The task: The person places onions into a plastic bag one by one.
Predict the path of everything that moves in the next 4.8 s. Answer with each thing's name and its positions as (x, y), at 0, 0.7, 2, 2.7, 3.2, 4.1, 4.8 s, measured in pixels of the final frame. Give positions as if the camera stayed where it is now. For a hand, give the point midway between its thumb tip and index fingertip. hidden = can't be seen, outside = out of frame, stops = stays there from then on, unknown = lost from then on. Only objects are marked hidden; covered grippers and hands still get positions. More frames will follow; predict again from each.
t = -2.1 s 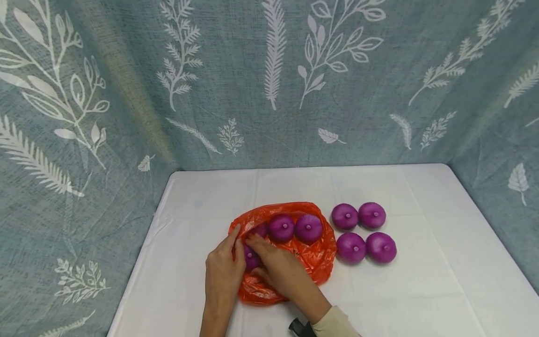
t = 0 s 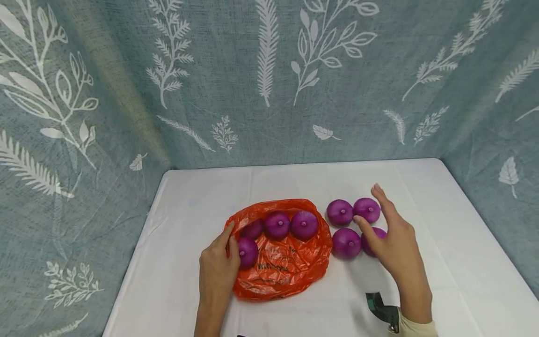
purple onion: (372, 242) (372, 242) (379, 243) (375, 234) (353, 231) (293, 242) (277, 248)
right hand: (349, 204) (370, 232) (366, 240) (362, 231) (341, 230) (279, 240) (264, 244)

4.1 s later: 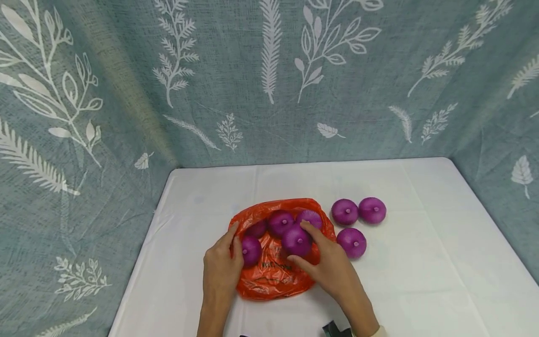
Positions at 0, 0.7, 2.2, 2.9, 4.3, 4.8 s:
purple onion: (297, 241) (281, 246) stops
right hand: (283, 238) (268, 242) (283, 235) (337, 211) (359, 208) (359, 209)

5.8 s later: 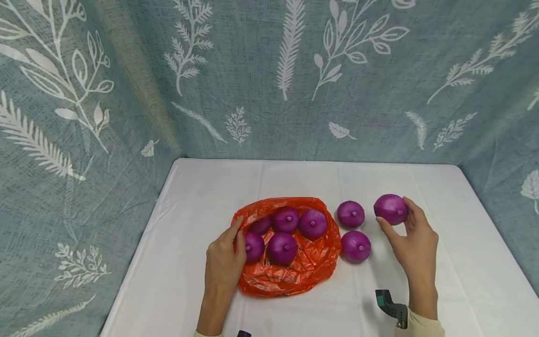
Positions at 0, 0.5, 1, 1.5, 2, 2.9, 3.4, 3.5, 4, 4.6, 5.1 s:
purple onion: (390, 209) (351, 222) (317, 243) (311, 248) stops
right hand: (377, 208) (339, 223) (305, 240) (299, 242) (297, 243) (331, 227) (367, 226) (367, 228) (347, 241) (343, 244) (344, 239)

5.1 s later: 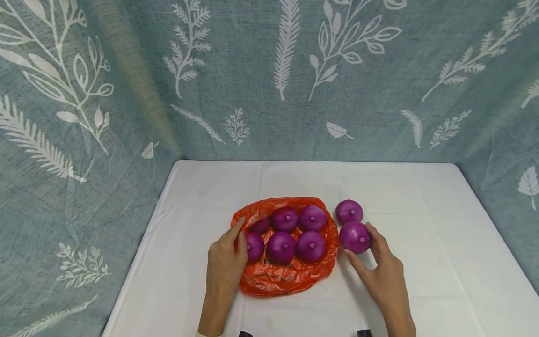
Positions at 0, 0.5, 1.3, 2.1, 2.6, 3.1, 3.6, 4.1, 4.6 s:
purple onion: (355, 238) (312, 240) (260, 270) stops
right hand: (343, 237) (302, 241) (249, 269) (247, 273) (249, 272) (260, 259) (308, 223) (346, 207) (340, 209)

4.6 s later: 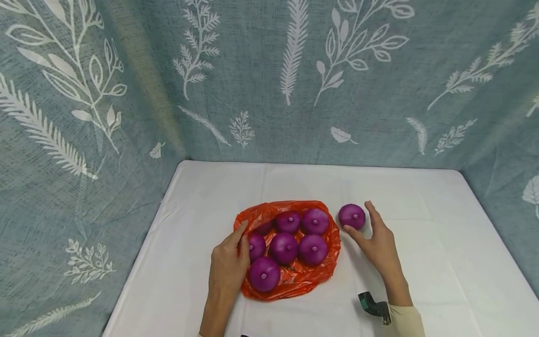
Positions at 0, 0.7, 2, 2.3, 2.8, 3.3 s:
purple onion: (352, 217) (353, 218) (331, 238) (316, 253) (297, 273) (292, 276)
right hand: (343, 214) (340, 216) (319, 237) (302, 252) (282, 269) (278, 270)

